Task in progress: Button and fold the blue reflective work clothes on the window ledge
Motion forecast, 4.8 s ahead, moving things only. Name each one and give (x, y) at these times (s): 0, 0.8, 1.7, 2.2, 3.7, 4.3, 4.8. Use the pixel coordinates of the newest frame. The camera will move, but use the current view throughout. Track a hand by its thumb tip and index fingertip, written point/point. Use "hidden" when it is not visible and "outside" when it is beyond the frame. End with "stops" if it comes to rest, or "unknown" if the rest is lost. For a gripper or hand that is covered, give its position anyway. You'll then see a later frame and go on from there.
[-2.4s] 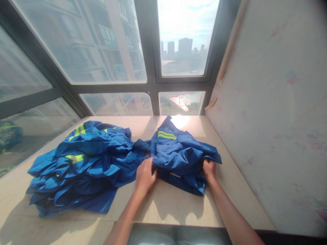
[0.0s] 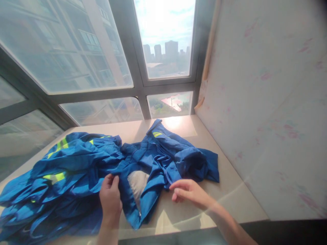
blue reflective work jacket: (163, 163) (168, 160) stops
right hand: (175, 188)/(170, 187) (204, 132)/(202, 128) (197, 178)/(194, 175) (195, 193)/(187, 194) (188, 186)/(185, 186) (190, 191)/(187, 193) (190, 191)/(188, 193)

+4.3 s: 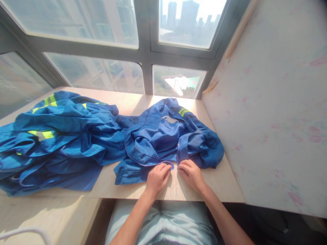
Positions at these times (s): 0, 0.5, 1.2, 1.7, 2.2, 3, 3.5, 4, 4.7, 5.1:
blue reflective work jacket: (167, 140) (167, 139) (167, 139) (167, 140) (167, 140) (167, 140) (168, 140) (169, 147) (168, 152) (167, 156)
left hand: (169, 171)/(172, 168) (168, 171)/(172, 168) (170, 174)/(174, 172) (171, 175)/(175, 174) (173, 177)/(177, 176) (173, 171)/(176, 184) (177, 179)/(177, 190) (185, 199)/(183, 206) (178, 195)/(177, 207) (172, 210)/(172, 216)
right hand: (181, 169)/(177, 170) (181, 169)/(178, 171) (181, 177)/(178, 178) (180, 176)/(177, 178) (180, 175)/(177, 177) (180, 177)/(175, 176) (179, 178)/(176, 181) (183, 157)/(180, 158) (180, 96)/(178, 98) (179, 114)/(177, 115)

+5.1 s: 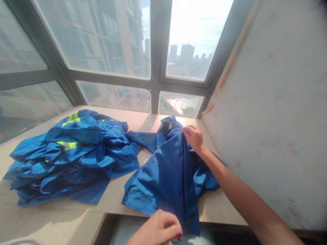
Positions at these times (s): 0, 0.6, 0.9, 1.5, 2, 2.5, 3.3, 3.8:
blue reflective work jacket: (174, 170) (179, 176) (176, 179) (180, 182) (180, 183) (182, 178) (181, 181) (185, 181)
left hand: (179, 225)/(179, 234) (181, 169)/(179, 170) (180, 187)/(180, 186) (179, 198)/(181, 199) (178, 208)/(181, 205) (184, 192)/(183, 193) (178, 132)/(177, 138) (182, 133)/(180, 136)
right hand: (184, 131)/(182, 132) (179, 144)/(178, 144) (173, 139)/(172, 140) (187, 127)/(185, 128) (186, 130)/(184, 131) (184, 139)/(180, 138) (180, 134)/(179, 137) (183, 137)/(183, 140)

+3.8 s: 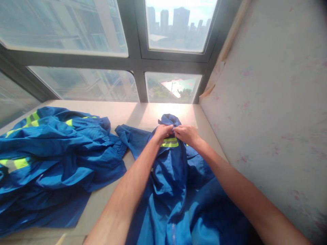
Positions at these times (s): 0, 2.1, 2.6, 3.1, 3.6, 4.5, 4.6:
blue reflective work jacket: (180, 185) (180, 178) (180, 175) hidden hidden (177, 173) (175, 168)
left hand: (174, 126)/(172, 129) (164, 121)/(163, 120) (154, 112)/(157, 115) unknown
right hand: (176, 131)/(176, 135) (185, 126)/(185, 123) (185, 124)/(185, 124) unknown

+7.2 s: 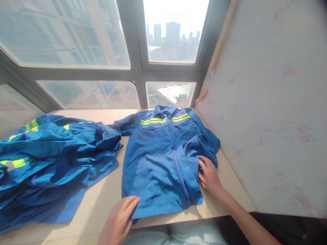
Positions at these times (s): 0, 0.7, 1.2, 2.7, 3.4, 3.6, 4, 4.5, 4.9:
left hand: (128, 217)/(140, 200) (115, 197)/(123, 186) (117, 224)/(129, 206) (149, 230)/(157, 213) (167, 229)/(177, 224) (162, 202)/(168, 194) (180, 186)/(180, 172) (178, 187)/(178, 171) (178, 188)/(178, 172)
right hand: (201, 171)/(197, 163) (225, 156)/(218, 151) (236, 191)/(224, 188) (177, 194)/(171, 180) (174, 209)/(168, 191) (176, 201)/(171, 190) (174, 156)/(168, 151) (161, 139)/(163, 132) (158, 127)/(160, 122)

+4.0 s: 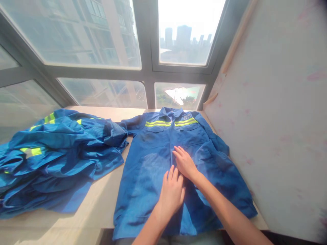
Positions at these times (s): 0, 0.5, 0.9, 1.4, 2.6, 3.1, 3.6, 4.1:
blue reflective work jacket: (174, 163) (172, 163) (170, 158) (170, 155) (170, 156) (170, 157) (170, 159) (174, 163)
left hand: (183, 190)/(184, 176) (181, 192)/(182, 174) (181, 193)/(182, 175) (183, 194)/(182, 176) (180, 195)/(182, 175) (179, 193)/(182, 174) (179, 192)/(182, 175) (140, 222)/(144, 199)
right hand: (179, 159)/(173, 153) (167, 140)/(169, 133) (164, 128)/(167, 123) (167, 125)/(166, 120) (165, 124)/(166, 121) (173, 124)/(171, 118) (178, 146)/(174, 141) (252, 227)/(247, 206)

